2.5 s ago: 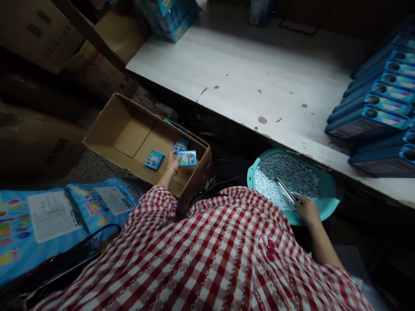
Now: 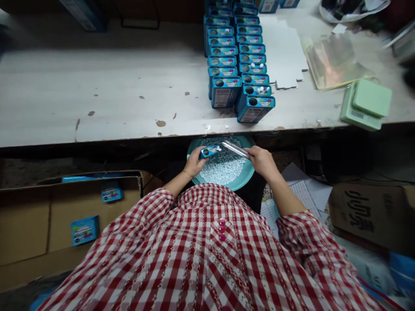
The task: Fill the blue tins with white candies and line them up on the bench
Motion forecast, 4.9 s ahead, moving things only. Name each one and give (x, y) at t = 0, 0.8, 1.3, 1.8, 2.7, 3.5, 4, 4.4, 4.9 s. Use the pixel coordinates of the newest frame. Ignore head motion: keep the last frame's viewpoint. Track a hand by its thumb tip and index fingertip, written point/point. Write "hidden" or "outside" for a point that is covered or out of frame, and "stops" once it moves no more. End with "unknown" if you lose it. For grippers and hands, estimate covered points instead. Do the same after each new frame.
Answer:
narrow metal scoop: (236, 149) (226, 163) (221, 155) (216, 163) (220, 159) (227, 158) (220, 174) (220, 161) (234, 152)
right hand: (247, 155)/(241, 151) (236, 167)/(228, 165) (232, 156)/(228, 157) (227, 167)/(223, 168) (235, 159)/(229, 162) (237, 161)/(232, 161) (227, 175)/(222, 173) (235, 163)/(227, 163) (246, 155)/(239, 152)

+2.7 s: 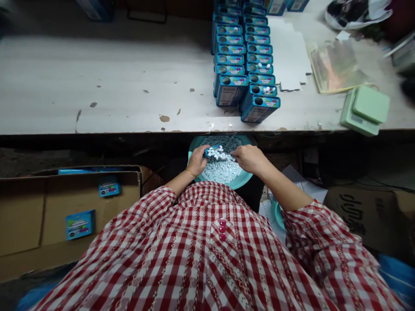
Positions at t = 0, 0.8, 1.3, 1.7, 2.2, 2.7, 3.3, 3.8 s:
narrow metal scoop: (222, 156) (228, 157) (220, 172) (222, 159) (237, 151) (218, 166) (224, 159) (226, 159)
left hand: (207, 158)/(211, 148) (204, 157)/(204, 147) (204, 156)/(202, 147) (205, 159)/(208, 149) (205, 159)/(207, 149) (205, 156)/(203, 148) (205, 159)/(207, 149) (201, 162)/(208, 150)
right hand: (237, 157)/(232, 160) (239, 160)/(233, 160) (228, 173)/(222, 172) (237, 161)/(229, 161) (248, 154)/(241, 151) (226, 169)/(221, 168) (240, 163)/(230, 162) (244, 163)/(234, 161)

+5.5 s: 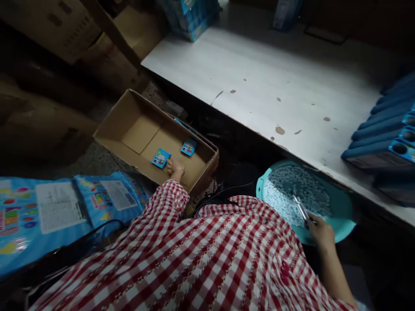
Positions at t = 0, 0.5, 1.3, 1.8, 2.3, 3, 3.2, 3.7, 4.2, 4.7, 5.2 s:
blue candy tin: (161, 158) (189, 161) (278, 170) (270, 198) (276, 189) (296, 189) (300, 191) (292, 178) (284, 173) (294, 187) (291, 182)
narrow metal scoop: (301, 208) (297, 208) (294, 201) (306, 198) (281, 205) (319, 206) (316, 200) (322, 210) (281, 207) (320, 206) (333, 213)
right hand: (308, 219)/(303, 215) (306, 220)/(300, 214) (308, 214)/(299, 206) (315, 213)/(306, 206) (290, 214)/(281, 208) (333, 218)/(323, 216) (322, 201)/(319, 200) (342, 227)/(327, 218) (289, 215)/(281, 209) (346, 227)/(326, 216) (354, 232)/(338, 219)

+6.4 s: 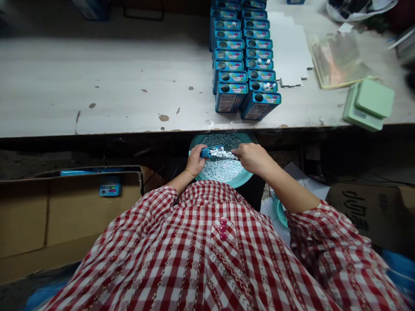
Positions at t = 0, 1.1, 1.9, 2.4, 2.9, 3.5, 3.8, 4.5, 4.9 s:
blue candy tin: (211, 152) (202, 149) (209, 155) (205, 153) (219, 126) (228, 113) (233, 106) stops
narrow metal scoop: (224, 155) (223, 171) (224, 157) (241, 159) (233, 162) (222, 162) stops
left hand: (206, 158)/(207, 148) (199, 156)/(195, 147) (203, 159)/(205, 150) (198, 158)/(199, 151) (216, 137)/(211, 127) unknown
right hand: (240, 155)/(232, 158) (230, 172)/(224, 171) (239, 160)/(233, 162) (254, 162)/(246, 160) (246, 167)/(238, 162) (238, 166)/(229, 164) unknown

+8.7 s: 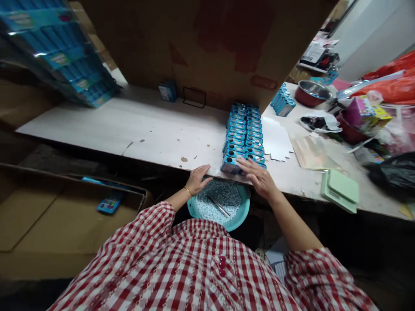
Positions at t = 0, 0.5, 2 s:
narrow metal scoop: (219, 206) (219, 206) (299, 202)
turquoise basin of white candies: (219, 202) (220, 199) (209, 207)
left hand: (210, 178)/(210, 167) (199, 202)/(196, 192) (185, 217)/(187, 213)
right hand: (244, 173)/(232, 165) (241, 214)/(253, 204) (309, 226)/(306, 226)

